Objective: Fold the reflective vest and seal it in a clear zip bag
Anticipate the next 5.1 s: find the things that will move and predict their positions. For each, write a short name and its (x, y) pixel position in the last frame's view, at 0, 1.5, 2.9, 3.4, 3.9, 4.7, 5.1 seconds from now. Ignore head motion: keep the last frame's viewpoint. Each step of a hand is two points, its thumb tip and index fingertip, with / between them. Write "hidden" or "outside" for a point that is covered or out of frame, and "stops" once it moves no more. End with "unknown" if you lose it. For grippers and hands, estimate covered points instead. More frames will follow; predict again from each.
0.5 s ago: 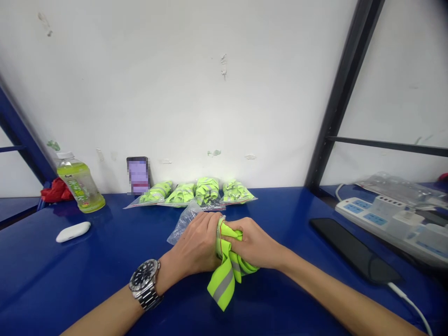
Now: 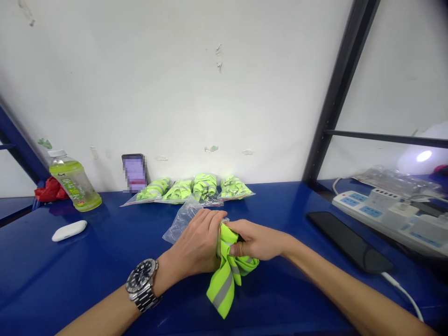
neon yellow reflective vest: (227, 264) (226, 252) (185, 224) (210, 236) (191, 233) (208, 222) (205, 211)
clear zip bag: (190, 220) (192, 220) (188, 224) (203, 232) (198, 234) (208, 220) (208, 209)
left hand: (216, 246)/(228, 219) (225, 246)/(232, 214) (228, 245)/(233, 207) (215, 245)/(220, 215) (226, 247)/(225, 226) (223, 228)/(217, 198) (216, 218)/(199, 187)
right hand: (227, 254)/(232, 245) (222, 237)/(225, 240) (225, 238)/(216, 236) (221, 242)/(220, 241) (227, 245)/(230, 251) (225, 227)/(210, 221) (231, 233)/(219, 211)

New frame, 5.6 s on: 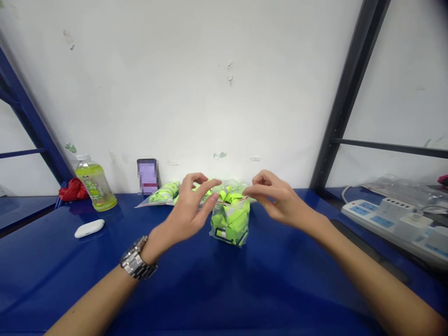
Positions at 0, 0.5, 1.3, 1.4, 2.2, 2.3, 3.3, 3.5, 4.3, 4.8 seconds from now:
neon yellow reflective vest: (230, 221) (233, 209) (231, 223) (230, 225) (227, 227) (227, 226) (228, 221) stops
clear zip bag: (230, 217) (232, 205) (230, 220) (230, 222) (227, 224) (227, 223) (228, 216) stops
left hand: (216, 199)/(219, 185) (215, 181)/(209, 184) (223, 198)/(219, 200) (222, 202)/(218, 204) (218, 204)/(215, 208) (216, 201)/(213, 204) (207, 195)/(210, 189) (208, 193)/(209, 196) (208, 199)/(201, 203) (211, 200)/(211, 196)
right hand: (256, 194)/(243, 196) (253, 179)/(254, 180) (230, 223)/(232, 211) (230, 229)/(235, 224) (230, 223)/(242, 226) (232, 225)/(231, 221) (248, 195)/(250, 197) (250, 194)/(252, 198) (253, 196)/(255, 200) (252, 199)/(253, 202)

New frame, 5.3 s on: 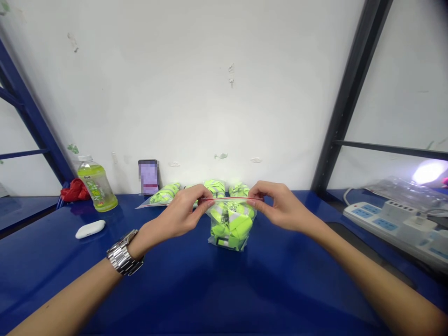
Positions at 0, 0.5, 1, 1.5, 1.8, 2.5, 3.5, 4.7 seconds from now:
left hand: (213, 201)/(210, 205) (214, 205)/(211, 206) (212, 204)/(211, 205) (212, 204)/(212, 206) (212, 203)/(213, 208) (225, 207)/(224, 211) (215, 208)/(222, 210) (202, 204)/(208, 212)
right hand: (250, 202)/(251, 205) (249, 203)/(250, 205) (249, 202)/(250, 203) (249, 202)/(250, 204) (253, 201)/(252, 204) (250, 206)/(247, 211) (243, 209)/(241, 213) (256, 206)/(249, 208)

